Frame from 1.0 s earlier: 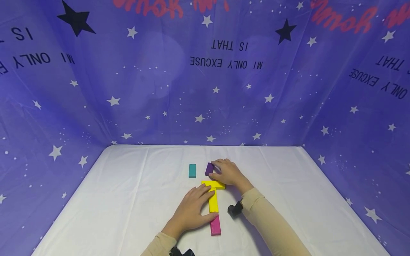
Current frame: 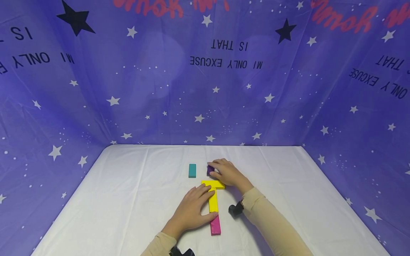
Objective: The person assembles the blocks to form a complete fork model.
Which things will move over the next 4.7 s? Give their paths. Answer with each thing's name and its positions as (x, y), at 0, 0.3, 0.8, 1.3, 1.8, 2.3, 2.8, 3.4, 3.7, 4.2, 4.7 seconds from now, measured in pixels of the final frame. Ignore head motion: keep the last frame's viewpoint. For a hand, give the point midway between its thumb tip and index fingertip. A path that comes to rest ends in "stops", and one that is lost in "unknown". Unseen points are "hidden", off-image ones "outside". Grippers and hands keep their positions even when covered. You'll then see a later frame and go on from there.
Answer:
right hand: (208, 169) (208, 170) (210, 173) (210, 175) (210, 175) (210, 176) (211, 175) (210, 176) (211, 175) (212, 176) (211, 181)

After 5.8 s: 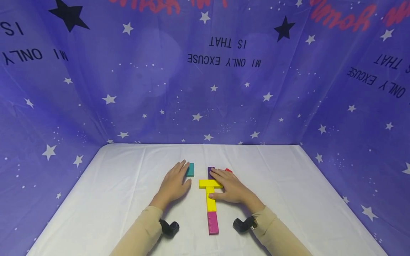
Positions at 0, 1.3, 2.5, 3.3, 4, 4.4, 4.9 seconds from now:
left hand: (188, 172) (190, 171) (198, 173) (200, 175) (200, 175) unknown

